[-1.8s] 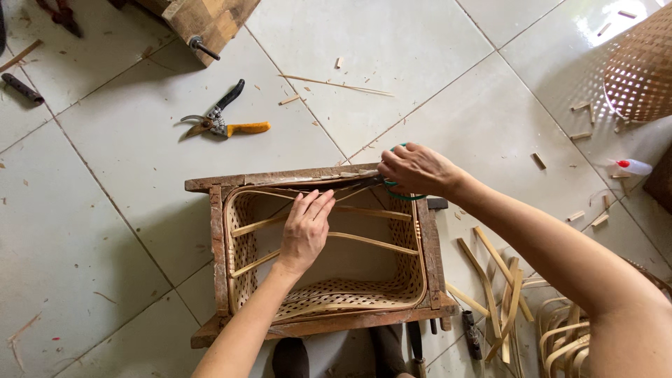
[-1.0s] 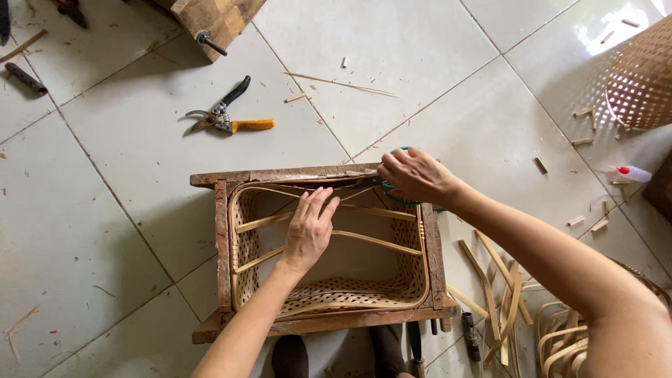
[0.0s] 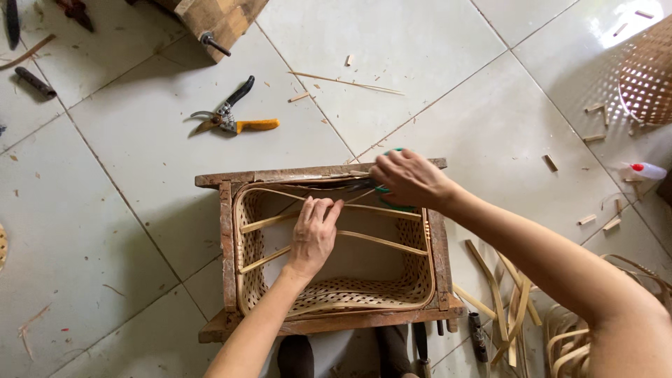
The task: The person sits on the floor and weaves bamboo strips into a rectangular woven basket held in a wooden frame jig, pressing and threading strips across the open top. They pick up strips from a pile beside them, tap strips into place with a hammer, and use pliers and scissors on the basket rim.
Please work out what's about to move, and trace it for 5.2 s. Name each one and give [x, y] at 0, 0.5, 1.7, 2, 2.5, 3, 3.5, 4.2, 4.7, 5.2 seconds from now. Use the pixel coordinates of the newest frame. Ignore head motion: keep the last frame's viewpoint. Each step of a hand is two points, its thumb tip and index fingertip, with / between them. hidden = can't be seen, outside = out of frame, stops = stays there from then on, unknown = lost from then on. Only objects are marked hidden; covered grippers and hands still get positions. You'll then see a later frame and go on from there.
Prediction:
green-handled scissors: [376, 184] [381, 185] [357, 186] [354, 187] [343, 190] [330, 190] [330, 192] [327, 195] [363, 184] [446, 236]
left hand: [331, 220]/[339, 199] [334, 221]/[341, 201] [340, 220]/[339, 203] [342, 221]/[339, 204] [341, 226]/[337, 209] [343, 225]/[331, 215] [346, 227]/[334, 220] [347, 229]/[332, 233] [341, 217]/[336, 211] [338, 205]/[339, 201]
right hand: [380, 195]/[383, 168] [381, 184]/[386, 169] [359, 198]/[361, 168] [353, 192]/[360, 174] [343, 187]/[346, 174] [338, 181]/[338, 171] [334, 186]/[340, 176] [331, 184]/[333, 176] [358, 188]/[374, 172] [437, 234]/[449, 230]

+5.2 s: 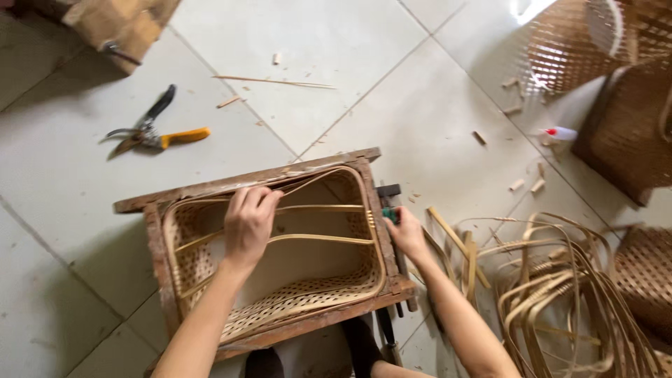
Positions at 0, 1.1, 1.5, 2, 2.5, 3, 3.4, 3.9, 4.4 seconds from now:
flat bamboo strip: [459, 247] [353, 238] [339, 243] [346, 238] [340, 238] [325, 247] stops
flat bamboo strip: [425, 274] [425, 274] [425, 274] [425, 274] [425, 274] [425, 274] [413, 266] [436, 220] [304, 246]
left hand: [276, 202]/[276, 198] [327, 330]/[320, 303] [327, 332]/[320, 307] [294, 192]/[292, 173] [294, 183]/[289, 179] [303, 322]/[293, 293] [306, 340]/[294, 310] [302, 336]/[289, 313] [303, 328]/[283, 314]
right hand: [382, 216]/[393, 210] [354, 163]/[340, 169] [335, 173]/[329, 183] [324, 183]/[330, 184] [316, 189]/[322, 190] [420, 241]/[423, 242] [424, 274]/[422, 265] [432, 185]/[422, 173] [295, 180]/[291, 184]

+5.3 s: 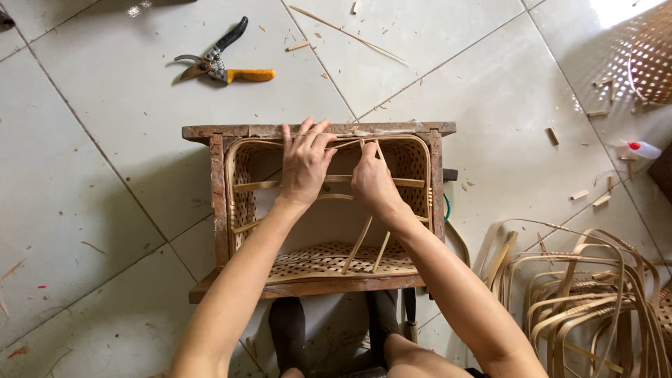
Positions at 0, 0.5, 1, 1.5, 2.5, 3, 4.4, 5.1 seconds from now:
flat bamboo strip: [371, 216] [368, 218] [365, 207] [352, 212] stops
flat bamboo strip: [463, 247] [463, 247] [463, 247] [461, 242] [459, 237] [425, 228] [333, 222] [323, 217]
left hand: [333, 151]/[332, 141] [334, 143]/[332, 141] [295, 148]/[291, 135] [294, 142]/[290, 135] [308, 234]/[305, 215] [315, 305]/[309, 282] [285, 152]/[285, 148] [239, 170]/[242, 166]
right hand: [360, 163]/[366, 155] [353, 167]/[356, 161] [345, 159]/[357, 149] [310, 141]/[306, 109] [445, 218]/[450, 212] [448, 145]/[438, 135] [309, 172]/[315, 177] [491, 196]/[494, 193]

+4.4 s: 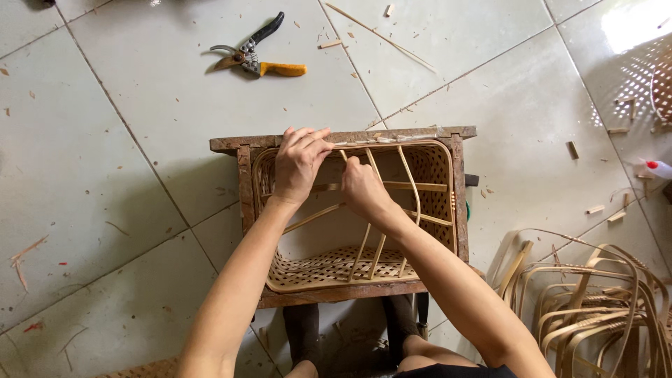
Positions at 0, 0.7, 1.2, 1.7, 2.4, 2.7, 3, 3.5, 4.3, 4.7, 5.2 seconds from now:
claw hammer with wooden handle: [471, 182] [471, 182] [471, 182] [471, 182] [471, 182] [471, 182] [471, 182] [471, 182] [555, 206] [432, 146] [318, 161]
flat bamboo strip: hidden [533, 280] [547, 271] [343, 222] [335, 219] [325, 221] [333, 213] stops
left hand: [328, 150]/[329, 146] [282, 164]/[286, 161] [301, 163]/[301, 158] [297, 153]/[294, 149] [289, 153]/[288, 147] [285, 155]/[287, 149] [245, 219]/[211, 181] [273, 287]/[253, 242] [272, 269]/[248, 236] stops
right hand: [347, 172]/[352, 176] [527, 208]/[529, 205] [540, 238]/[551, 233] [333, 157]/[322, 161] [307, 167]/[315, 169] [311, 184]/[311, 165] [490, 216]/[491, 201] [475, 297]/[485, 287] [547, 230]/[564, 230] [455, 196]/[444, 183] [352, 195]/[345, 160]

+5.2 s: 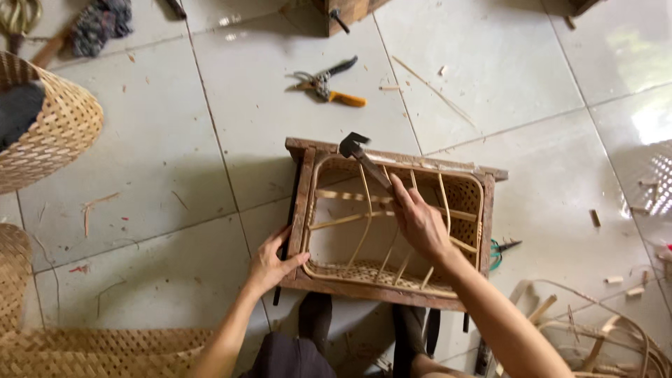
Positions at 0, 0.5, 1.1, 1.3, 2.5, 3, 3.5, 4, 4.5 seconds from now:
rectangular woven basket in wooden frame jig: [394, 226] [394, 226] [394, 226] [394, 226] [394, 226] [394, 226] [395, 221] [401, 209] [399, 190]
claw hammer with wooden handle: [373, 169] [497, 200] [528, 287] [534, 343] [332, 298] [461, 204] [514, 198] stops
left hand: [306, 257]/[290, 227] [306, 262]/[289, 231] [305, 273]/[290, 241] [304, 274]/[290, 241] [276, 236]/[286, 233] [302, 252]/[287, 222] [291, 210]/[297, 190] [292, 195]/[290, 182] [285, 198]/[285, 184]
right hand: [394, 203]/[395, 172] [498, 239]/[508, 212] [526, 324]/[543, 299] outside/[543, 359] [380, 312]/[360, 284] [479, 246]/[485, 231] [493, 227]/[500, 220] [493, 243]/[494, 239] [488, 216]/[495, 204]

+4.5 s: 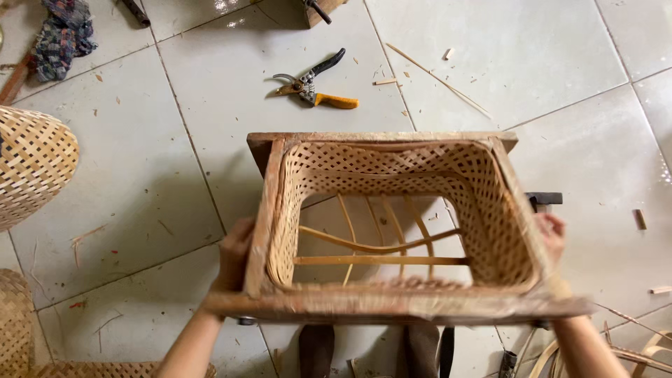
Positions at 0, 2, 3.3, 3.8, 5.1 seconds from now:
rectangular woven basket in wooden frame jig: [397, 226] [386, 260] stops
claw hammer with wooden handle: [543, 207] hidden [557, 238] [335, 263] [344, 300]
small bamboo piece: hidden outside [314, 211] [308, 208] [283, 257]
left hand: [263, 242]/[261, 225] outside [319, 211]/[321, 203] [315, 213]/[319, 207] [296, 271]/[295, 249]
right hand: [512, 241]/[520, 227] [533, 275]/[542, 267] [539, 287]/[536, 274] [379, 299]/[375, 268] [380, 340]/[378, 310]

